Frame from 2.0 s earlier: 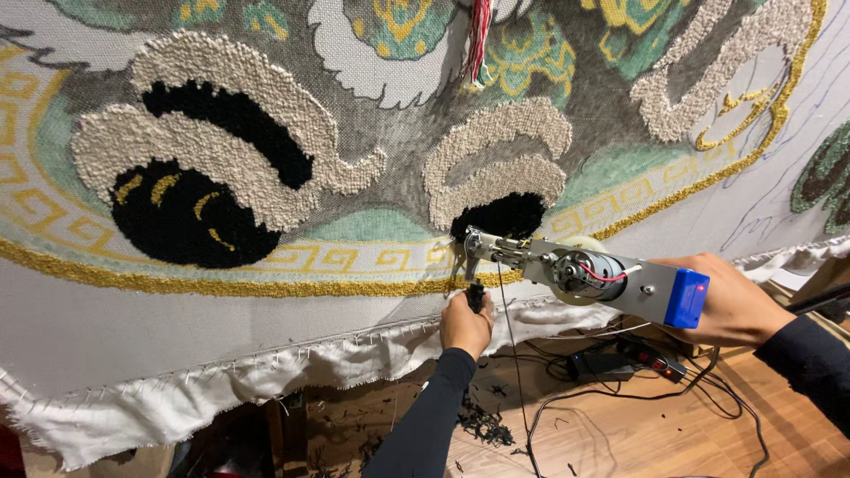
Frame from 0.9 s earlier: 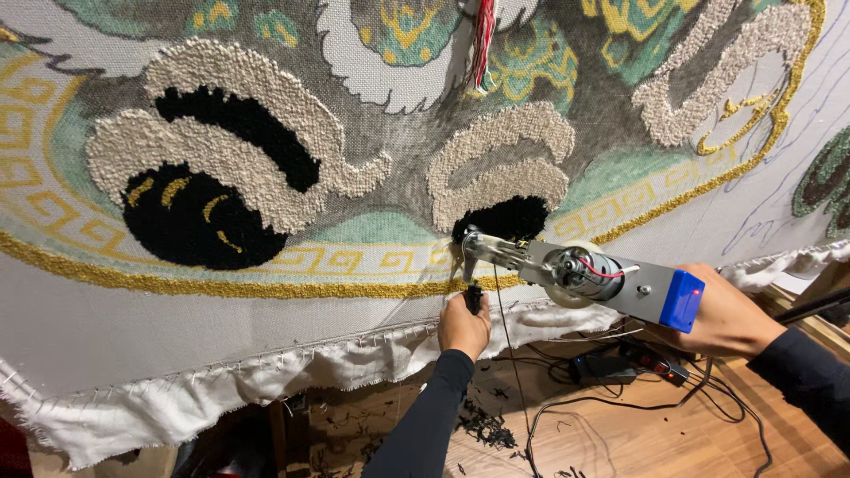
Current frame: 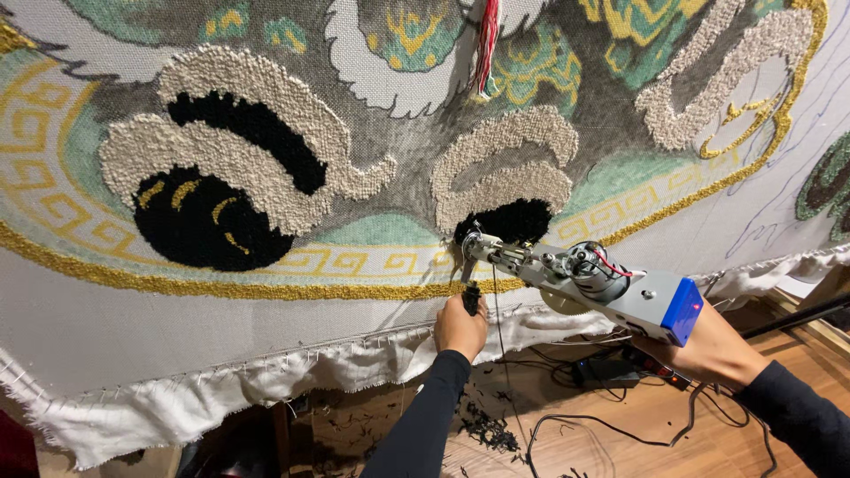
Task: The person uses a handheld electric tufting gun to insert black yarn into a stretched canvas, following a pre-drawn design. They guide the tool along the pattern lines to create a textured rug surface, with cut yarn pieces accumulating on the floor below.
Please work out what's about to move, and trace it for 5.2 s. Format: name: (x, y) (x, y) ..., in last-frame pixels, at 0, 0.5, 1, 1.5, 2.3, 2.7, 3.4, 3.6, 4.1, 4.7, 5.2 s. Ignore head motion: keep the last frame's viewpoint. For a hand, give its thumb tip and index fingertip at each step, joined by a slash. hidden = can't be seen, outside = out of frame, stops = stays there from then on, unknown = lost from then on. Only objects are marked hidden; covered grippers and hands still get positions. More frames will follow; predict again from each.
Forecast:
electric tufting gun with blue handle: (594, 284) (594, 287) (592, 288) (589, 293) (598, 294) (627, 294) (681, 309) (694, 306) (757, 300) (732, 201) (627, 166)
black yarn strand: (502, 343) (502, 343) (502, 343) (502, 343) (502, 343) (502, 343) (502, 343) (502, 343) (502, 343) (569, 316) (571, 290)
left hand: (480, 298)/(476, 309) (479, 298)/(473, 307) (477, 302)/(472, 309) (471, 308)/(474, 306) (479, 297)/(475, 302) (514, 294)/(487, 301) (553, 302)/(556, 305) (564, 306)/(565, 312) (600, 300)/(605, 303) (558, 232)/(562, 236) (492, 216)/(500, 220)
right hand: (633, 338)/(624, 307) (628, 346)/(622, 306) (619, 349)/(622, 318) (615, 358)/(613, 323) (612, 361)/(619, 369) (660, 359)/(655, 374) (719, 384)/(671, 358) (737, 386)/(687, 365) outside/(744, 341) (577, 417)/(613, 436) (753, 357)/(730, 383)

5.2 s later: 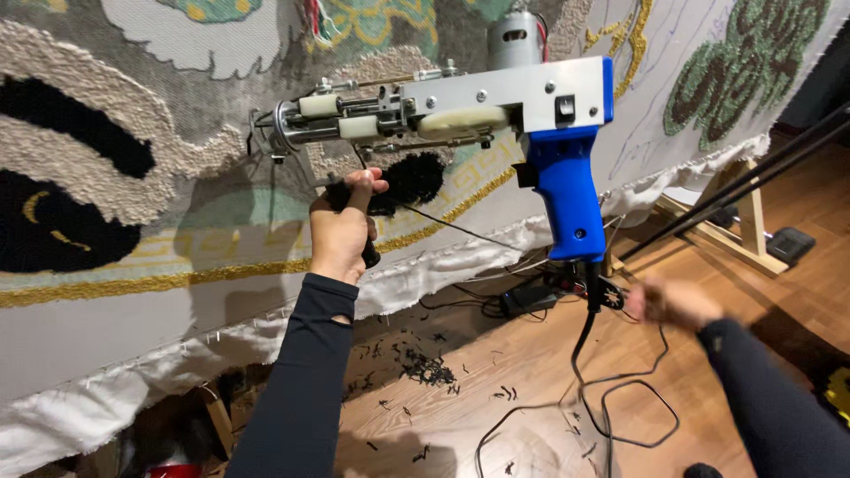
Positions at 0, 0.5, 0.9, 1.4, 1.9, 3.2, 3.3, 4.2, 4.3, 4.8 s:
electric tufting gun with blue handle: (485, 106) (522, 132) (520, 132) (527, 133) (531, 151) (575, 274) (574, 273) (565, 274) (563, 274) (547, 280)
black yarn strand: (478, 236) (480, 220) (488, 251) (460, 272) (450, 298) stops
left hand: (365, 173)/(378, 176) (399, 176)/(408, 177) (398, 178)/(405, 178) (403, 183)/(410, 182) (408, 191)/(416, 191) (474, 275)/(472, 285) (472, 275)/(471, 286) (464, 272)/(459, 280) (460, 274)/(458, 280) (446, 281)/(445, 288)
right hand: (643, 271)/(626, 298) outside (607, 146)/(608, 139) (589, 193)/(588, 178) (628, 211)/(559, 211) (593, 305)/(571, 321) (590, 305)/(570, 321) (578, 307)/(557, 323) (576, 307)/(556, 324) (560, 313)/(539, 331)

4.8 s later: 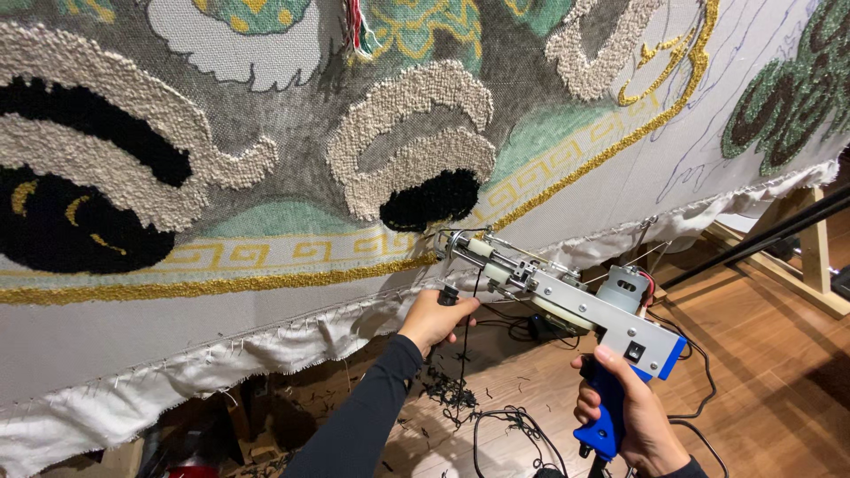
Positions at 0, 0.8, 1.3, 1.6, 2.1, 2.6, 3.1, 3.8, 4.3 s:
electric tufting gun with blue handle: (590, 311) (574, 309) (561, 312) (555, 312) (537, 314) (521, 325) (525, 328) stops
left hand: (475, 302)/(473, 309) (459, 302)/(458, 306) (446, 301)/(441, 306) (436, 303)/(430, 306) (421, 300)/(418, 305) (401, 276)/(381, 264) (388, 268)/(388, 268) (394, 262)/(393, 264) (397, 260)/(396, 263)
right hand: (604, 351)/(577, 367) (587, 348)/(561, 366) (569, 350)/(541, 367) (559, 350)/(531, 367) (523, 361)/(503, 365) (493, 372)/(475, 365) (503, 379)/(486, 370) (507, 376)/(490, 367) (511, 375)/(494, 366)

